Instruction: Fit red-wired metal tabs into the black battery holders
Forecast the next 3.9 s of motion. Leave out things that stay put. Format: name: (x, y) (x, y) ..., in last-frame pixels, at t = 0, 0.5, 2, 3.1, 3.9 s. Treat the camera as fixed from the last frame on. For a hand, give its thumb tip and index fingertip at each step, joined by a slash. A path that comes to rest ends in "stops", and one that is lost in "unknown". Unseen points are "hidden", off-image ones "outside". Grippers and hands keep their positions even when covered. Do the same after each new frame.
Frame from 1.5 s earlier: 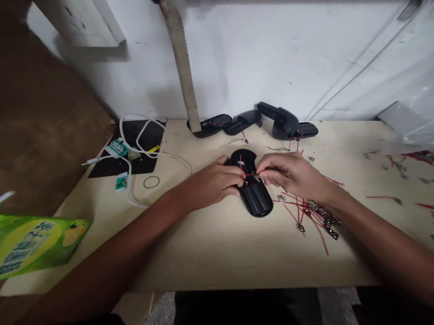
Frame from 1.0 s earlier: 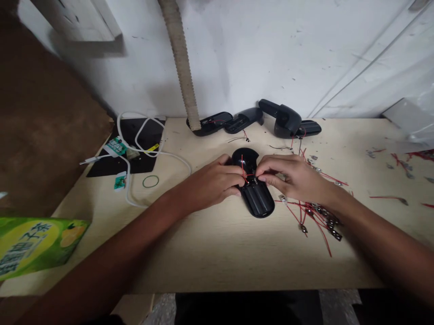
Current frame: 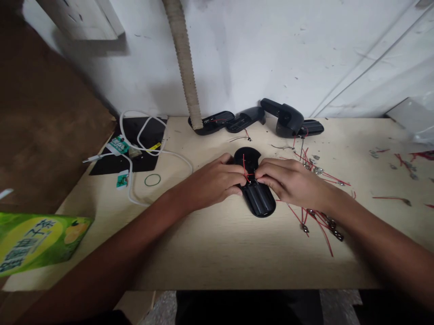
right hand: (259, 179)/(256, 183) (260, 179)/(258, 185) (259, 175)/(257, 181) (260, 174)/(263, 176) (261, 168)/(265, 174)

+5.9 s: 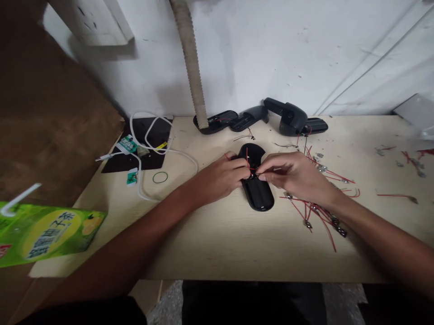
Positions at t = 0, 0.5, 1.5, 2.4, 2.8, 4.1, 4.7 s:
black battery holder: (256, 181) (258, 185) (257, 184) (257, 184) (257, 184) (269, 158) (262, 166)
left hand: (243, 177)/(244, 183) (247, 181)/(247, 187) (247, 181)/(244, 187) (247, 181)/(245, 187) (244, 180)/(244, 187) (259, 168)/(248, 173) (249, 170)/(247, 170)
right hand: (258, 177)/(258, 179) (262, 184)/(267, 184) (265, 181)/(266, 185) (261, 179)/(259, 187) (262, 179)/(263, 191) (290, 158)/(282, 164) (285, 170)/(270, 161)

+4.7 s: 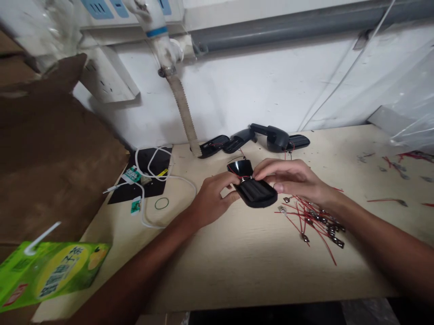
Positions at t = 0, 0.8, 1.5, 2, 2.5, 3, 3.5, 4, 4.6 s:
black battery holder: (252, 186) (248, 192) (247, 192) (245, 192) (244, 188) (243, 176) (276, 275) hidden hidden
red-wired metal tab: hidden (247, 186) (242, 187) (241, 189) (242, 182) (256, 216) (281, 278) hidden hidden
left hand: (242, 189)/(241, 189) (239, 191)/(237, 196) (240, 191)/(238, 196) (241, 192)/(236, 198) (237, 188)/(235, 191) (241, 190)/(241, 182) (218, 170)/(219, 170) (225, 176)/(225, 175) (226, 178)/(226, 182)
right hand: (271, 189)/(257, 181) (256, 190)/(250, 196) (252, 193)/(245, 198) (253, 197)/(243, 201) (262, 169)/(252, 170) (251, 193)/(243, 175) (307, 271)/(263, 244) outside/(271, 292) (273, 151)/(276, 130)

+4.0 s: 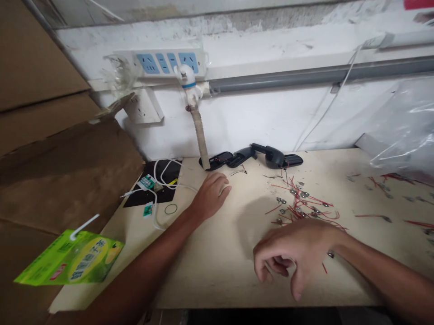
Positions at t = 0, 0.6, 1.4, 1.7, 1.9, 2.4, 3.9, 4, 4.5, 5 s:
black battery holder: (269, 153) (271, 155) (270, 176) (269, 234) (257, 230) (247, 216) (253, 224) (253, 224) (253, 226) (250, 228)
red-wired metal tab: hidden hidden hidden hidden hidden (273, 190) (249, 218) (249, 218) (248, 222) (245, 223)
left hand: (229, 186)/(229, 186) (230, 189)/(230, 192) (237, 192)/(234, 167) (252, 217)/(257, 202) (243, 205)/(252, 198) (233, 195)/(242, 189) (240, 201)/(248, 195) (240, 201)/(248, 195) (240, 203)/(245, 195) (233, 207)/(252, 199)
right hand: outside/(266, 288) (271, 167)/(274, 149) (280, 165)/(279, 166) (267, 189)/(265, 187) (280, 200)/(277, 201) (284, 204)/(284, 208) (251, 216)/(252, 215) (251, 217)/(252, 216) (249, 222)/(248, 225) (245, 222)/(245, 225)

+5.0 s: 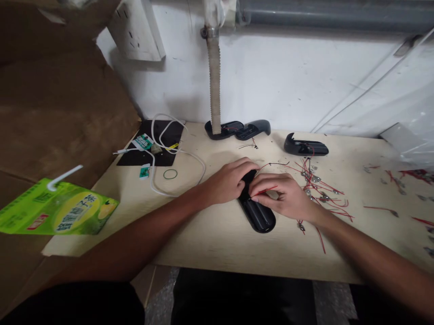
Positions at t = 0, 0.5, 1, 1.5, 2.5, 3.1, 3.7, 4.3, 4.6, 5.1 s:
black battery holder: (256, 203) (254, 205) (257, 203) (257, 201) (254, 196) (255, 196) (286, 270) (300, 280) hidden hidden
red-wired metal tab: (252, 198) (249, 199) (250, 199) (251, 192) (251, 180) (254, 180) hidden hidden hidden hidden
left hand: (238, 180)/(261, 174) (243, 177)/(259, 176) (251, 176)/(258, 180) (250, 174)/(259, 176) (243, 169)/(260, 167) (245, 170)/(262, 164) (243, 162)/(252, 156) (242, 163)/(246, 167) (241, 164)/(245, 169) (242, 167)/(246, 173)
right hand: (251, 197)/(251, 199) (252, 198)/(253, 206) (258, 196)/(256, 206) (260, 194)/(256, 203) (242, 194)/(248, 184) (242, 196)/(240, 182) (320, 310)/(264, 278) outside/(285, 304) outside/(307, 303) (290, 150)/(284, 152)

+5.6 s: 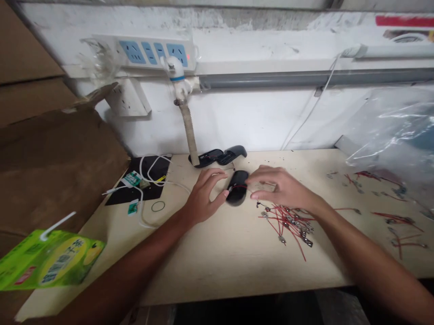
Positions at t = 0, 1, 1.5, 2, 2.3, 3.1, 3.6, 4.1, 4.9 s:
black battery holder: (237, 188) (203, 202) (219, 212) (235, 221) (240, 222) (238, 225) (238, 225) (238, 225) (234, 224)
red-wired metal tab: hidden (270, 192) (264, 187) (234, 211) (232, 218) (230, 221) (228, 220) (226, 221) (224, 222)
left hand: (226, 189)/(229, 178) (220, 184)/(220, 181) (223, 190)/(217, 184) (232, 196)/(225, 194) (232, 197)/(225, 193) (224, 199)/(231, 195) (219, 203)/(231, 196) stops
right hand: (249, 194)/(244, 187) (274, 186)/(270, 187) (271, 187)/(272, 189) (260, 228)/(238, 213) (238, 217)/(231, 219) (230, 219)/(232, 221) (229, 219)/(231, 221) (228, 223)/(228, 225) (229, 225)/(225, 233)

